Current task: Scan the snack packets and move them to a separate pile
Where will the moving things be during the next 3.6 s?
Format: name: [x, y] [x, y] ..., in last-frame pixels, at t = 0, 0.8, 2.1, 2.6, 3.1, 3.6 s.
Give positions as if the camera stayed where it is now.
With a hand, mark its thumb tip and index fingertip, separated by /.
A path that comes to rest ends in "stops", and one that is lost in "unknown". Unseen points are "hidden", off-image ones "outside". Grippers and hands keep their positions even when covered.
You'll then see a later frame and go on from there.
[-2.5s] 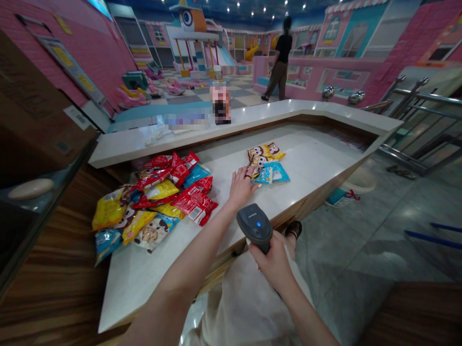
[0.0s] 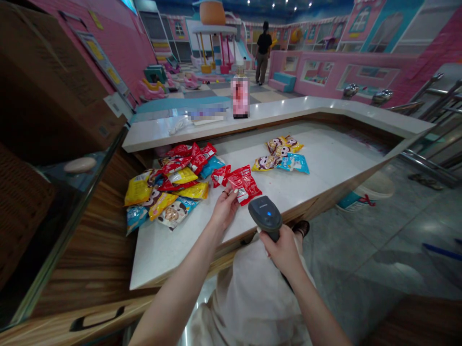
red snack packet: [244, 185] [245, 183] [257, 172] [269, 167] stops
red snack packet: [221, 176] [221, 176] [221, 176] [221, 176] [224, 171] [238, 181]
left hand: [238, 190]/[237, 185] [238, 189]/[238, 183] [249, 180]/[253, 171] [268, 174]/[274, 170] [230, 179]/[230, 166] [237, 192]/[240, 177]

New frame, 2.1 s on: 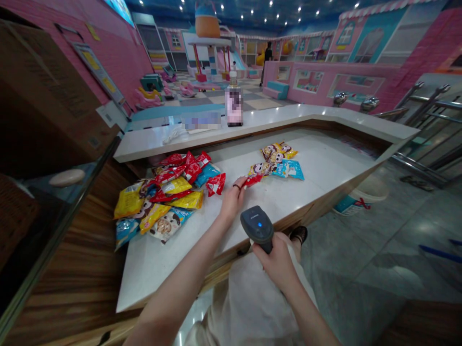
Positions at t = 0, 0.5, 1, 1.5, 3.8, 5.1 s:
red snack packet: [252, 180] [264, 174] [254, 174] stops
red snack packet: [216, 184] [216, 184] [219, 180] [234, 189] [242, 204] [240, 204]
left hand: [245, 188]/[248, 179] [263, 181]/[270, 177] [225, 188]/[225, 174] [233, 200]/[235, 185] [242, 216]/[244, 194] [245, 222]/[239, 191]
right hand: [258, 243]/[255, 240] [258, 242]/[255, 239] [258, 244]/[257, 244] [258, 244]/[257, 243] [260, 238]/[264, 241] [262, 240]/[264, 241]

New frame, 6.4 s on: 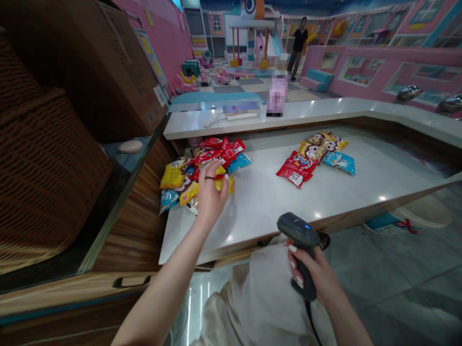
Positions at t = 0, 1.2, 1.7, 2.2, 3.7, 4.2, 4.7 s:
gray handheld barcode scanner: [300, 236] [304, 238] [278, 236] [276, 233] [310, 241] [307, 243] [304, 242]
red snack packet: [209, 156] [246, 180] [261, 189] [260, 189] [300, 169] stops
yellow snack packet: [219, 170] [219, 170] [219, 170] [219, 170] [219, 170] [214, 168] [226, 177]
left hand: [226, 178]/[222, 162] [233, 183]/[239, 180] [251, 197]/[257, 193] [245, 196]/[257, 192] [233, 172]/[226, 155] [218, 170]/[201, 164] [233, 184]/[211, 163]
right hand: [290, 247]/[288, 247] [293, 245]/[290, 246] [265, 253]/[265, 261] [264, 249]/[262, 253] [295, 256]/[299, 269] [294, 257]/[294, 253] [291, 257]/[291, 256]

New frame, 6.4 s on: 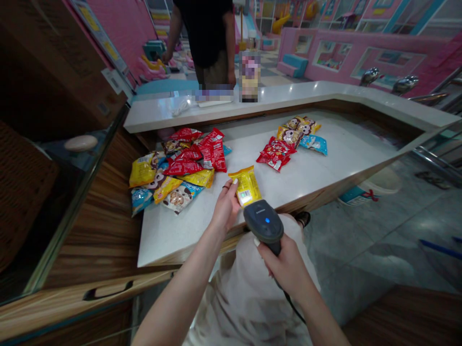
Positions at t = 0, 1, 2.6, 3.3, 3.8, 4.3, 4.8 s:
gray handheld barcode scanner: [265, 224] [282, 222] [282, 222] [279, 222] [272, 220] [266, 216] [265, 211]
yellow snack packet: [245, 186] [269, 169] [278, 165] stops
red snack packet: [213, 156] [213, 156] [224, 157] [248, 184] [247, 185] [247, 182] [248, 180]
left hand: [239, 181]/[240, 179] [269, 172]/[258, 159] [231, 161]/[221, 154] [246, 183]/[241, 176] [246, 180]/[246, 181] stops
right hand: [260, 243]/[259, 241] [272, 240]/[274, 239] [272, 243]/[273, 240] [269, 243]/[271, 242] [265, 239]/[268, 238] [263, 234]/[264, 231] [263, 229]/[263, 228]

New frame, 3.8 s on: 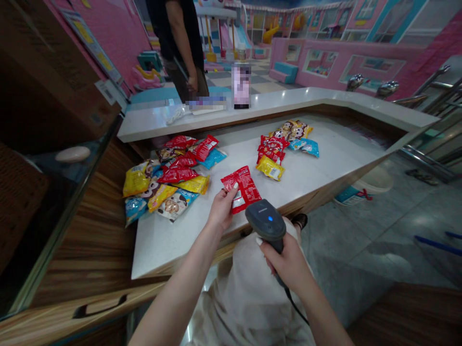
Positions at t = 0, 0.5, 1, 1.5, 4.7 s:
gray handheld barcode scanner: [267, 223] [261, 220] [260, 215] [270, 207] [277, 220]
red snack packet: [241, 189] [241, 186] [242, 184] [247, 186] [267, 156]
left hand: [241, 185]/[241, 186] [242, 185]/[242, 186] [243, 183]/[243, 184] [245, 184]/[249, 184] [213, 151]/[207, 143]
right hand: [260, 243]/[263, 242] [259, 238]/[259, 235] [259, 233]/[258, 231] [265, 223]/[267, 223] [270, 237]/[271, 237]

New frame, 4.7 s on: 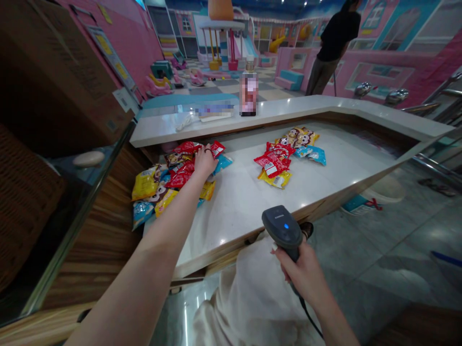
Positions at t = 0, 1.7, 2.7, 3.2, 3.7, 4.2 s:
gray handheld barcode scanner: [283, 230] [295, 228] [288, 201] [288, 195] [277, 219] [275, 220]
red snack packet: [215, 151] [248, 206] [258, 212] [255, 207] [251, 204] [251, 204]
left hand: [220, 156]/[214, 149] [249, 209]/[238, 187] [251, 194]/[248, 190] [244, 187]/[241, 187] stops
right hand: [276, 247]/[277, 248] [287, 246]/[286, 244] [277, 218]/[280, 212] [279, 210]/[282, 205] [276, 237]/[277, 234] [275, 238]/[276, 238]

